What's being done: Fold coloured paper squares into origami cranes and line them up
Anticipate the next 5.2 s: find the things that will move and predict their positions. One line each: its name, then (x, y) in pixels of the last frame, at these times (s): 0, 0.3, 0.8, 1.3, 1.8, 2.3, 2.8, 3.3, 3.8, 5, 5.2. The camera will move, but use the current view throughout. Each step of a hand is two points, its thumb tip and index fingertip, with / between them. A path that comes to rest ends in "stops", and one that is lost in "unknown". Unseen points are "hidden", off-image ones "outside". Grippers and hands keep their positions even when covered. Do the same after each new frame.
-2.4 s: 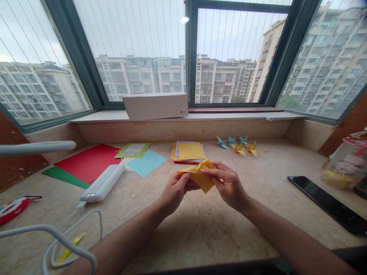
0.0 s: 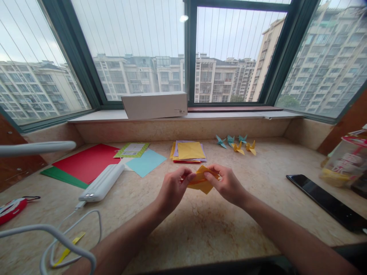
folded yellow origami paper: (201, 180) (203, 177) (203, 178) (201, 165) (190, 172) (195, 167) (198, 170) (199, 168) (207, 176) (201, 176) (200, 172)
left hand: (195, 174)/(194, 180) (200, 181)/(198, 173) (200, 179)/(197, 185) (195, 167)/(201, 175) (190, 167)/(192, 165) (197, 174)/(193, 160) (201, 178)/(204, 166) (202, 176)/(205, 176) (202, 181)/(200, 196) (196, 170)/(198, 182) (196, 171)/(201, 173)
right hand: (205, 174)/(202, 175) (206, 171)/(203, 172) (206, 171)/(201, 170) (212, 168)/(209, 165) (209, 181)/(194, 177) (207, 178)/(200, 173) (205, 173)/(204, 172) (207, 169)/(208, 167) (204, 175)/(203, 166) (204, 177)/(204, 177) (206, 173)/(207, 171)

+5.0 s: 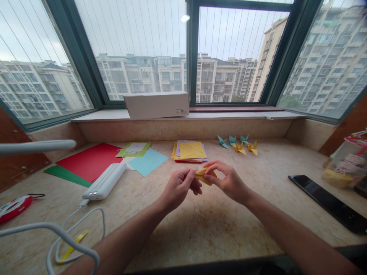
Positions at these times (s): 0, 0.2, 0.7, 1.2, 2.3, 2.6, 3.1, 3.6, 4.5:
folded yellow origami paper: (203, 175) (202, 171) (206, 171) (205, 174) (201, 168) (201, 167) (200, 168) (195, 169) (197, 168)
left hand: (199, 169)/(200, 181) (199, 171)/(203, 172) (198, 172)/(201, 177) (201, 176)/(201, 189) (199, 169)/(206, 180) (201, 171)/(206, 175) (204, 174)/(205, 179) (194, 167)/(200, 180) (197, 169)/(197, 172)
right hand: (206, 177)/(206, 176) (208, 172)/(209, 171) (210, 168)/(209, 163) (207, 171)/(207, 167) (208, 179)/(198, 178) (208, 174)/(204, 168) (203, 175)/(203, 173) (205, 180)/(193, 175) (204, 173)/(203, 169)

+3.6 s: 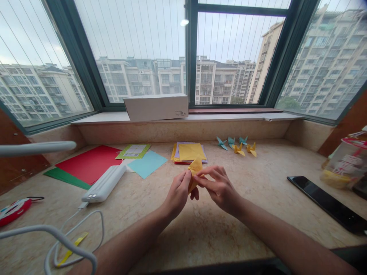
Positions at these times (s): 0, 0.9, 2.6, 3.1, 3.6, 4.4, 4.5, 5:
folded yellow origami paper: (194, 171) (196, 170) (202, 171) (197, 170) (191, 168) (195, 174) (196, 171) (198, 172)
left hand: (193, 169)/(199, 183) (196, 172)/(196, 174) (198, 179)/(200, 190) unknown
right hand: (204, 182)/(192, 178) (203, 175)/(202, 171) (205, 173)/(203, 175) unknown

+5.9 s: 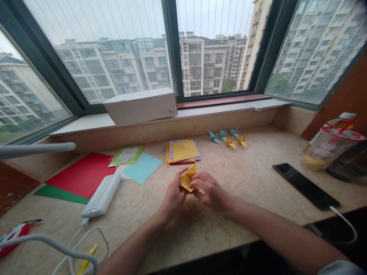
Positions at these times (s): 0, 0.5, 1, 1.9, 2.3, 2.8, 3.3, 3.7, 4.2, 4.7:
folded yellow origami paper: (189, 178) (193, 179) (195, 187) (199, 187) (194, 190) (197, 181) (195, 185) (196, 180) (196, 175) (197, 174)
left hand: (189, 186)/(189, 169) (195, 185)/(191, 169) (192, 179)/(196, 177) (195, 183)/(195, 174) (189, 178)/(188, 178) (192, 181)/(189, 178) (189, 186)/(192, 177) (188, 184)/(192, 177) (187, 176)/(188, 173) (187, 175)/(187, 179)
right hand: (194, 190)/(191, 188) (200, 176)/(201, 174) (198, 179)/(200, 177) (195, 182)/(196, 177) (195, 186)/(192, 180) (200, 177)/(198, 173) (201, 182)/(195, 180) (202, 180)/(197, 176) (204, 171)/(202, 165) (206, 168)/(205, 168)

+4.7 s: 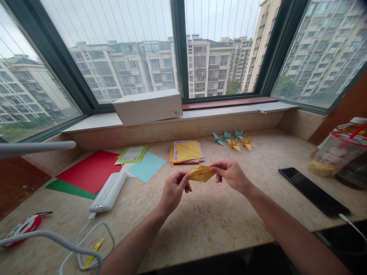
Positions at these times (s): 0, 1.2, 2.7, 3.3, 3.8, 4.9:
folded yellow origami paper: (201, 174) (197, 180) (192, 175) (193, 176) (192, 177) (191, 180)
left hand: (191, 175)/(191, 179) (196, 180)/(194, 172) (195, 180)/(191, 166) (196, 180)/(181, 162) (196, 180)/(197, 176) (197, 179)/(197, 178)
right hand: (211, 169)/(208, 168) (200, 177)/(201, 176) (201, 184)/(194, 179) (200, 180)/(200, 179) (200, 180)/(200, 172) (200, 181)/(196, 179)

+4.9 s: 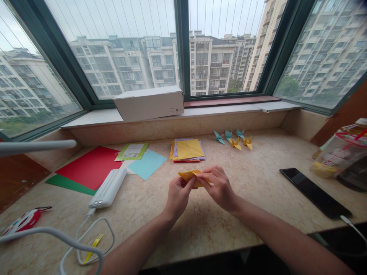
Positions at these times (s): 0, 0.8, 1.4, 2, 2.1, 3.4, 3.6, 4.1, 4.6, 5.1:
folded yellow origami paper: (191, 178) (188, 176) (192, 175) (198, 179) (199, 178) (199, 172) (191, 171) (197, 178) (195, 181) (190, 174)
left hand: (198, 178)/(197, 176) (191, 174)/(194, 173) (200, 181)/(190, 166) (198, 179)/(194, 177) (196, 179)/(194, 175) (198, 179)/(201, 182) (195, 178)/(201, 176) (197, 178)/(202, 176) (199, 178)/(204, 181) (194, 176)/(199, 179)
right hand: (201, 179)/(196, 177) (202, 185)/(190, 179) (204, 176)/(199, 175) (205, 174)/(202, 175) (206, 174)/(203, 175) (207, 180)/(201, 179) (202, 189)/(194, 190) (206, 174)/(203, 171) (200, 177)/(200, 177) (196, 186)/(193, 177)

